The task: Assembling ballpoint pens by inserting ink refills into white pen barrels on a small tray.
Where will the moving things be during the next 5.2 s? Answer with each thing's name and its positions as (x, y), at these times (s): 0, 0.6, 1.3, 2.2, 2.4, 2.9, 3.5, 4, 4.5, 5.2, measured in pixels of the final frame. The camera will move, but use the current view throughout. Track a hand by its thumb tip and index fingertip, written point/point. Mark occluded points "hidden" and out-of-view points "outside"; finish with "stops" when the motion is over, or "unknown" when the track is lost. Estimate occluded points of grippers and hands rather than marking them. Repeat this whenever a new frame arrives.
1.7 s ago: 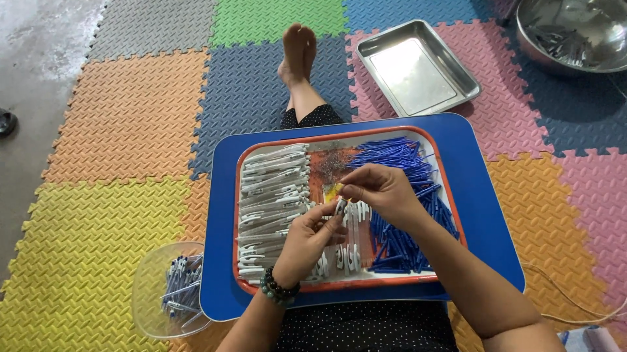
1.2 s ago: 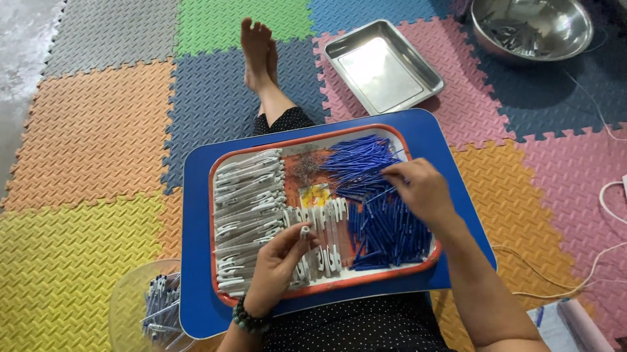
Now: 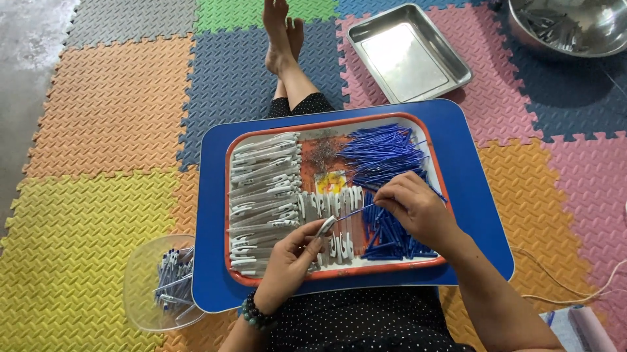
white pen barrel: (323, 230) (337, 240) (325, 235) (336, 234) (336, 234) (336, 221) (335, 222) (333, 221) (158, 257) hidden
left hand: (321, 245)/(325, 222) (332, 255)/(339, 230) (326, 251)/(328, 229) (332, 252)/(336, 232) (332, 251)/(336, 235) (328, 245)/(331, 225) (322, 244)/(332, 237) (322, 246)/(329, 235) (156, 276)/(154, 276) (346, 257)/(355, 255)
right hand: (379, 206)/(378, 202) (367, 206)/(373, 187) (389, 210)/(390, 205) (358, 205)/(357, 195) (359, 206)/(355, 198) (353, 204)/(348, 199) (349, 204)/(341, 201) (346, 203)/(341, 203) (342, 178)/(340, 174) (352, 180)/(347, 172)

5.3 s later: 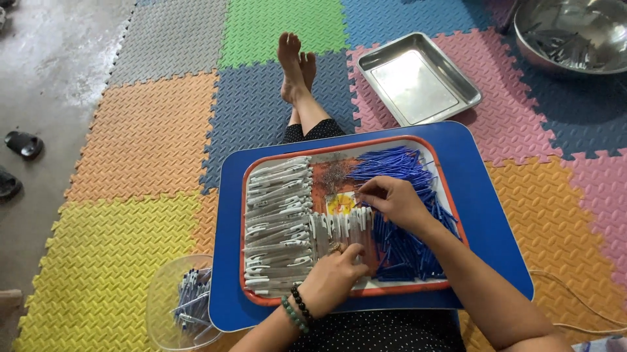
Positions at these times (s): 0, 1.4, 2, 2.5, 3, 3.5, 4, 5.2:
white pen barrel: hidden (342, 236) (329, 248) (323, 249) (326, 245) (333, 247) (342, 247) (323, 236)
blue ink refill: hidden hidden hidden (380, 191) (353, 220) (358, 222) (351, 229) hidden
left hand: (357, 277)/(362, 274) (339, 248)/(343, 230) (324, 248)/(322, 220) (325, 251)/(322, 220) (329, 255)/(328, 225) (335, 260)/(337, 231) (341, 262)/(345, 235) (323, 242)/(318, 217)
right hand: (362, 201)/(361, 194) (350, 221)/(349, 214) (402, 178)/(398, 172) (394, 191)/(390, 184) (386, 209)/(379, 204) (387, 203)/(381, 201) (372, 218)/(361, 207) (380, 208)/(385, 204)

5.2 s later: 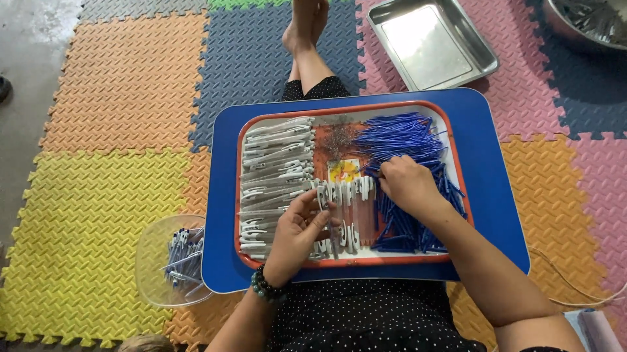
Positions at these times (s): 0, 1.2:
white pen barrel: (325, 207) (337, 212)
left hand: (325, 213)/(321, 188) (334, 229)/(338, 206)
right hand: (384, 180)/(389, 177) (374, 201)/(360, 193)

